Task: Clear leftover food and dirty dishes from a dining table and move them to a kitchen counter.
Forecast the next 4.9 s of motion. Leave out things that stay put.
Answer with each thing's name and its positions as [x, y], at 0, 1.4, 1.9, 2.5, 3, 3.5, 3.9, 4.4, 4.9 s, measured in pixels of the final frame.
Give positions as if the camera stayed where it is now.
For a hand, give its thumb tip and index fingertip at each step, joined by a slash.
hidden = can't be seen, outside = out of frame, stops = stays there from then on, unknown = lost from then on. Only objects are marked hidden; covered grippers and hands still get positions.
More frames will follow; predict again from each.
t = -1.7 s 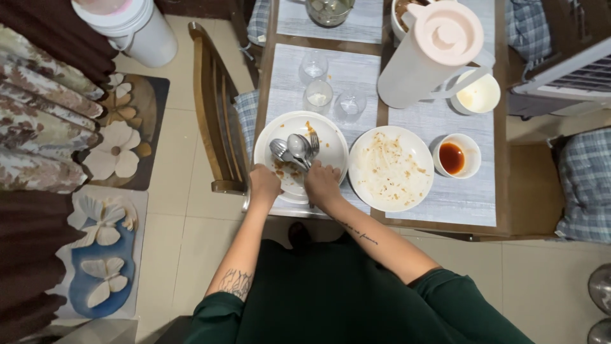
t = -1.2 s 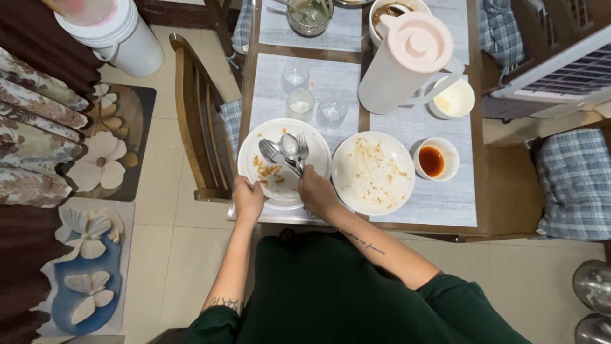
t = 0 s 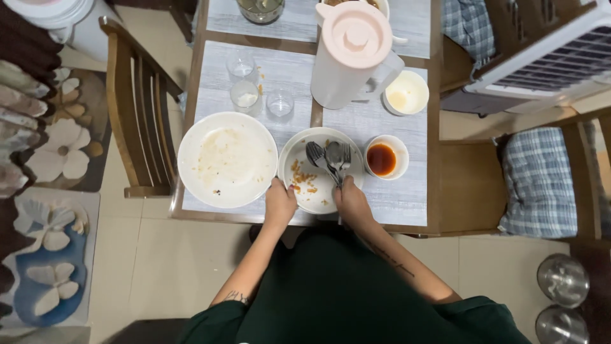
white plate with orange food scraps: [321, 171] [271, 161] [216, 166] [219, 166] [225, 161] stops
bunch of spoons and forks: [331, 162] [293, 148] [223, 153] [217, 156] [228, 167] [230, 162] stops
white cup of red sauce: [385, 158] [385, 158] [385, 158] [385, 158] [385, 158] [376, 162] [365, 166] [419, 104] [403, 102]
left hand: [290, 185]/[283, 186] [237, 184]/[234, 186] [184, 186]/[184, 191] [195, 190]/[184, 194] [218, 152]/[213, 153] [355, 156]/[351, 149] [358, 142]/[357, 141] [422, 80]/[406, 78] [398, 83]/[384, 81]
right hand: [337, 189]/[345, 187] [297, 178]/[307, 174] [227, 177]/[235, 171] [223, 180]/[227, 168] [251, 164]/[261, 146] [390, 165]/[411, 143] [376, 182]/[401, 140] [428, 122]/[465, 72] [411, 117]/[442, 69]

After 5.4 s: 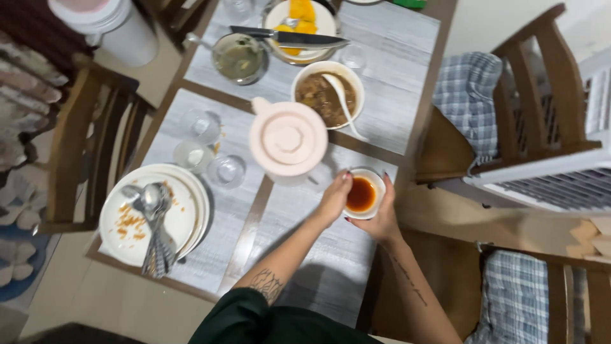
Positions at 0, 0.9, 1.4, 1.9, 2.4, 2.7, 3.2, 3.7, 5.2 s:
white plate with orange food scraps: [148, 219] [148, 219] [148, 219] [155, 218] [133, 192] [36, 182] outside outside outside
bunch of spoons and forks: [155, 220] [155, 220] [155, 220] [155, 220] [126, 192] [24, 182] outside outside outside
white cup of red sauce: [362, 193] [302, 240] [285, 242] [285, 242] hidden hidden hidden hidden hidden
left hand: [346, 175]/[348, 169] [280, 226]/[288, 218] [128, 212]/[127, 206] [112, 201]/[124, 201] [73, 182]/[92, 180] outside outside outside outside
right hand: [347, 220]/[386, 175] [285, 270]/[317, 226] [211, 223]/[217, 209] [193, 196]/[206, 197] [180, 159]/[202, 159] [101, 141]/[132, 148] outside outside outside

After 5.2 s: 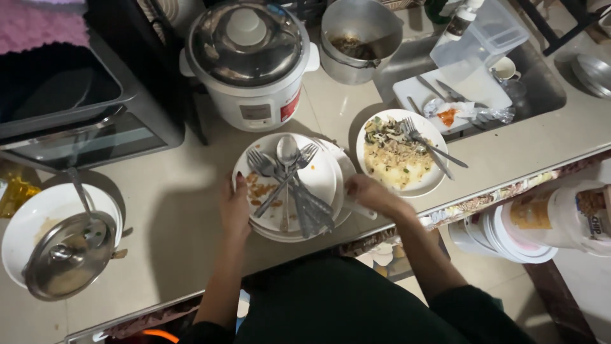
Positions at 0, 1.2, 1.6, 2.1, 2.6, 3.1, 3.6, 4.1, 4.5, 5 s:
white plate with orange food scraps: [285, 182] [291, 185] [304, 175] stops
bunch of spoons and forks: [289, 182] [295, 185] [311, 174] stops
white rice paddle: [351, 199] [350, 164] [344, 164] [353, 159] [355, 147] stops
left hand: [240, 177]/[241, 169] [240, 178]/[238, 168] [251, 183]/[240, 171] [293, 156]/[274, 132] [336, 170]/[328, 141] [453, 267]/[471, 236] outside outside outside outside
right hand: [348, 195]/[344, 187] [354, 193]/[359, 187] [360, 187]/[370, 180] [391, 169]/[388, 158] [385, 175]/[394, 154] [480, 290]/[511, 287] outside outside outside outside

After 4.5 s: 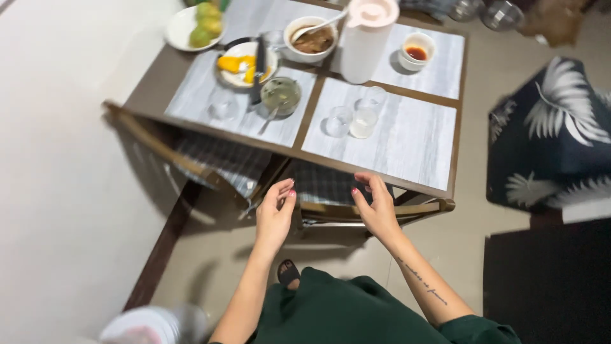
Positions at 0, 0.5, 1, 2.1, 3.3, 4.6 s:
clear drinking glass: [337, 121] [337, 121] [342, 113] [228, 229] outside outside
drinking glass with milky residue: [362, 122] [362, 122] [368, 116] [259, 188] outside outside
left hand: [292, 192]/[289, 180] [336, 135]/[319, 118] [354, 121]/[332, 99] [247, 222]/[206, 232] outside outside
right hand: [356, 189]/[358, 174] [366, 139]/[379, 123] [361, 124]/[378, 103] [265, 206]/[253, 172] outside outside

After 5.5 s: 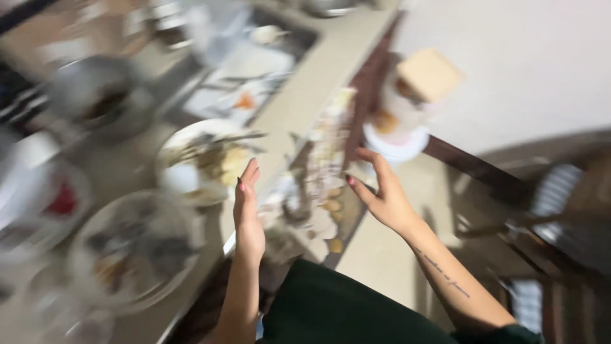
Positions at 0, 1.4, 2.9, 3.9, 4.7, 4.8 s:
left hand: [242, 185]/[253, 160] outside outside outside outside outside
right hand: [351, 182]/[358, 153] outside outside outside outside outside

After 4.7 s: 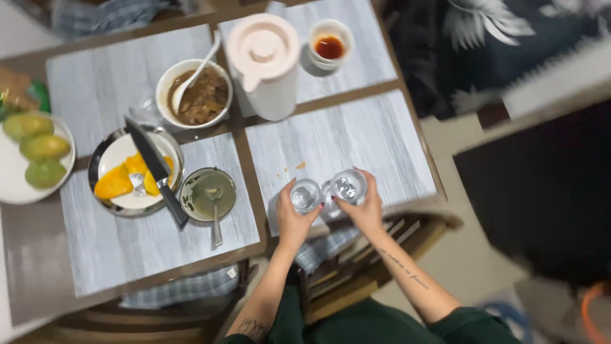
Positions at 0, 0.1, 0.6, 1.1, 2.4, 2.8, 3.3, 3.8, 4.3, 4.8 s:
clear drinking glass: [347, 187] [364, 197] [476, 343] outside outside outside hidden hidden hidden hidden
clear drinking glass: [305, 196] [319, 204] [486, 330] outside outside outside hidden hidden hidden hidden
left hand: [321, 205]/[292, 181] [332, 214]/[306, 184] [462, 340]/[468, 293] outside outside outside outside outside outside outside
right hand: [334, 197]/[359, 169] [352, 212]/[380, 185] outside outside outside outside outside outside outside outside

